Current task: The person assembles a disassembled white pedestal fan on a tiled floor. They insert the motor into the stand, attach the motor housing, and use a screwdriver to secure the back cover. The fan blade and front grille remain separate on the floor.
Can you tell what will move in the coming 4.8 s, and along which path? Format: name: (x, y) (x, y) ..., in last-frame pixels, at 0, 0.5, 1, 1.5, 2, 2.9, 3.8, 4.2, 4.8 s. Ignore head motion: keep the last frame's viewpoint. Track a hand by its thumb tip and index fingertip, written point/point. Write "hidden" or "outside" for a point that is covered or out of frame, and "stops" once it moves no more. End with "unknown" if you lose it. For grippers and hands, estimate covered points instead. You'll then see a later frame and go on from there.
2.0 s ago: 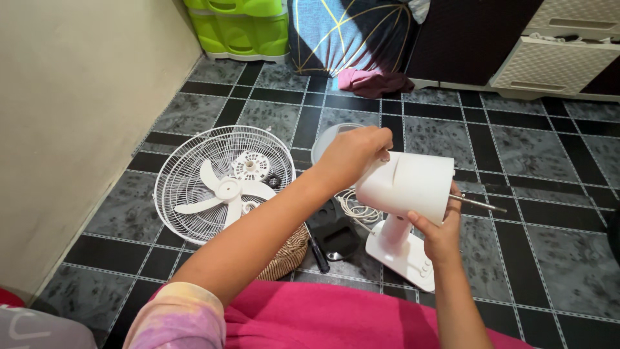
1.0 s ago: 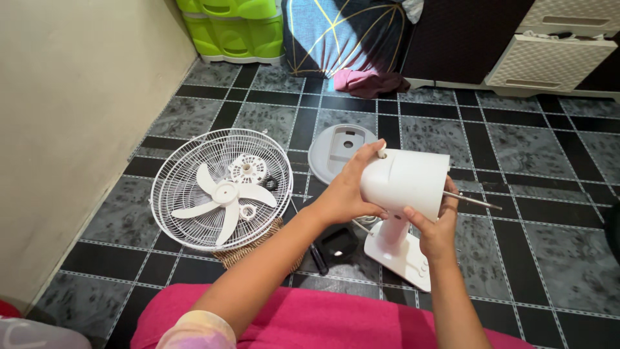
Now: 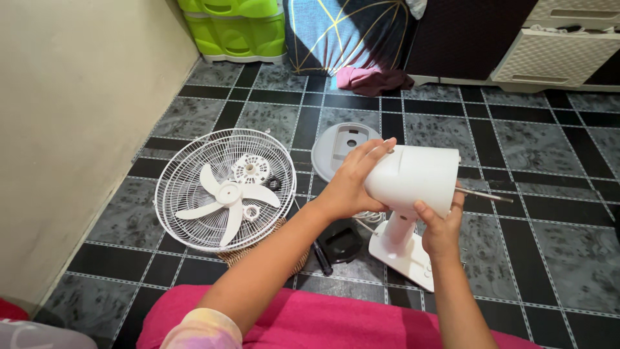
white fan motor housing with stand: (409, 190) (407, 189) (404, 189) (403, 192) (406, 192) (445, 187) (469, 181) stops
left hand: (388, 211)/(394, 140) (382, 143)/(383, 133) (386, 144)/(397, 168) (384, 147)/(396, 162) (376, 194)/(373, 137) (450, 229)/(396, 144) (462, 195)/(449, 176) (453, 192)/(450, 183) (383, 231)/(384, 224)
right hand: (417, 205)/(443, 176) (415, 208)/(446, 173) (411, 210)/(441, 176) (409, 213)/(440, 178) (393, 211)/(403, 200) (425, 203)/(416, 190) (530, 179)/(482, 146) (529, 180)/(481, 147) (532, 182)/(485, 151)

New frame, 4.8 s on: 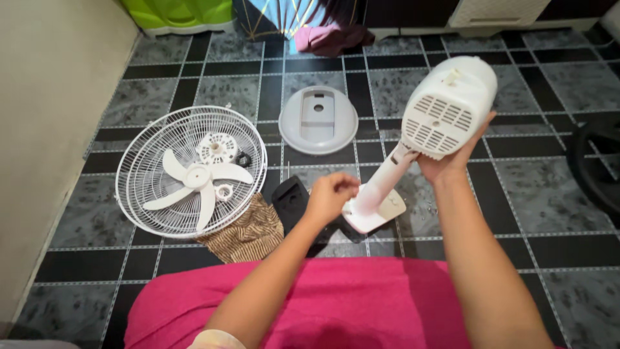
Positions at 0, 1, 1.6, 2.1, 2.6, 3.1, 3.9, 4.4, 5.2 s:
white fan motor housing with stand: (436, 128) (435, 123) (436, 127) (457, 116) (466, 108) (437, 100) (440, 102) (434, 120) (432, 138)
small metal screw: hidden hidden hidden (450, 115) (460, 113) (434, 104) (436, 106) hidden hidden
left hand: (358, 190)/(358, 183) (395, 239)/(396, 237) (399, 244)/(403, 242) (444, 120)/(442, 109) (449, 119)/(450, 110) (426, 109)/(421, 102) (428, 110)/(424, 105) (388, 116)/(394, 109) (455, 172)/(399, 108)
right hand: (494, 118)/(448, 94) (499, 112)/(446, 93) (499, 111)/(446, 93) (511, 108)/(459, 87) (457, 112)/(435, 102) (444, 110)/(415, 102) (441, 112)/(417, 104) (434, 128)/(406, 133) (491, 98)/(459, 87)

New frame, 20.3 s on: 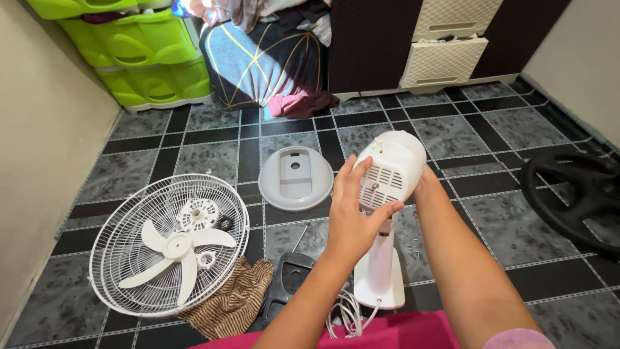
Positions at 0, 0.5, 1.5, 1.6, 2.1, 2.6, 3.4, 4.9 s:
black-handled screwdriver: (298, 242) (298, 242) (298, 242) (298, 242) (282, 286) (292, 240) (295, 285) (290, 282)
black plastic base plate: (289, 286) (289, 286) (294, 297) (292, 296) (305, 303) stops
left hand: (401, 207)/(366, 159) (403, 212)/(364, 167) (284, 259)/(287, 248) (272, 267)/(277, 259) (283, 295)/(273, 287) (288, 243)/(279, 242) (270, 295)/(267, 272) (275, 286)/(264, 266)

